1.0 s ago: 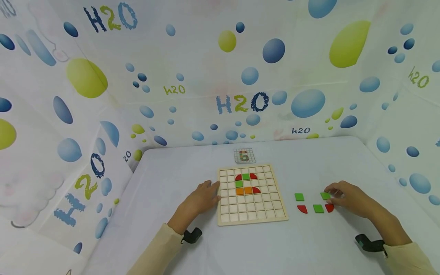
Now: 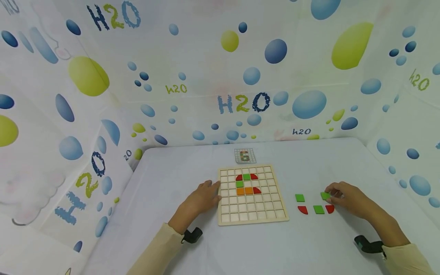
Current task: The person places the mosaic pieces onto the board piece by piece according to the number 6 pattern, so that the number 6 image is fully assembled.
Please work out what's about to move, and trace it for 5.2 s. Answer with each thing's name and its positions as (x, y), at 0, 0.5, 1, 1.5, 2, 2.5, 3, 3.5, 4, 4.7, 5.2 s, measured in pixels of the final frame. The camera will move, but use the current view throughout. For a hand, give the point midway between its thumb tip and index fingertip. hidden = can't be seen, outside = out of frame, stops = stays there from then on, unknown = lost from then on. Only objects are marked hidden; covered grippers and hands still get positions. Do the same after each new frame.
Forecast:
green square mosaic tile: (326, 196) (317, 192) (304, 191) (291, 192) (277, 193) (266, 197) (262, 197) (259, 198) stops
right hand: (321, 198) (313, 195) (299, 193) (286, 195) (271, 195) (261, 198) (257, 200) (254, 201) (253, 200) (253, 199) (267, 191)

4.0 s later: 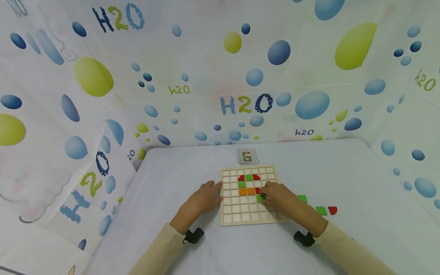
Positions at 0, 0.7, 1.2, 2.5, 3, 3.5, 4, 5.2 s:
right hand: (255, 201) (255, 200) (269, 192) (322, 203) (323, 208) stops

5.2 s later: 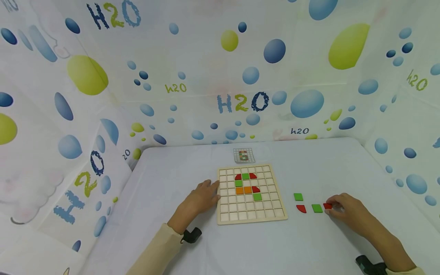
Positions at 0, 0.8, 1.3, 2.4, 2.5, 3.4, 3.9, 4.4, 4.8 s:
red quarter-circle mosaic tile: (328, 205) (325, 200) (304, 195) (264, 200) (262, 202) (260, 206) stops
right hand: (321, 209) (317, 204) (297, 198) (257, 205) (255, 206) stops

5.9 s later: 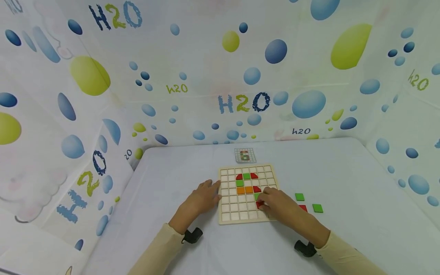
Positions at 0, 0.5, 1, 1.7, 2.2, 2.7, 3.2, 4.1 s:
green square mosaic tile: (318, 208) (318, 208) (318, 208) (318, 208) (318, 208) (318, 207) (317, 207) (311, 201)
right hand: (254, 207) (253, 207) (252, 207) (281, 194) (308, 200) (311, 210) (311, 210) (305, 203)

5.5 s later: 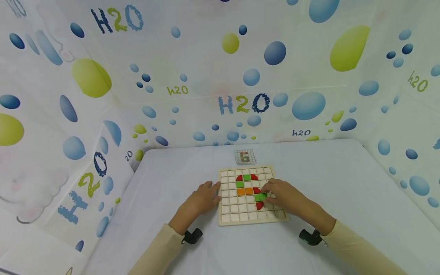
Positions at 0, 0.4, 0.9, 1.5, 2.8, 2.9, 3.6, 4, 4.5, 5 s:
green square mosaic tile: (263, 196) (256, 201) (253, 204) stops
right hand: (257, 199) (250, 203) (246, 205) (246, 209) (246, 210) (246, 209) (249, 205) (260, 199) (284, 197) (298, 210)

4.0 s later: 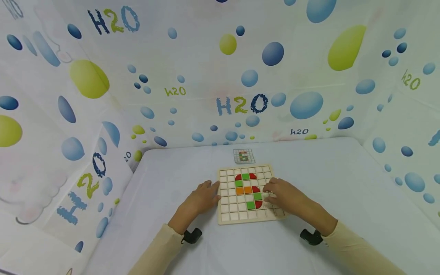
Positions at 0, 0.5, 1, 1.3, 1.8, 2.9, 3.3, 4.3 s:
red quarter-circle mosaic tile: (302, 206) (302, 206) (302, 206) (301, 207) (301, 206) (293, 200) (283, 196) (262, 190)
right hand: (259, 197) (282, 195) (296, 208) (297, 211) (296, 211) (288, 204) (278, 199) (257, 194)

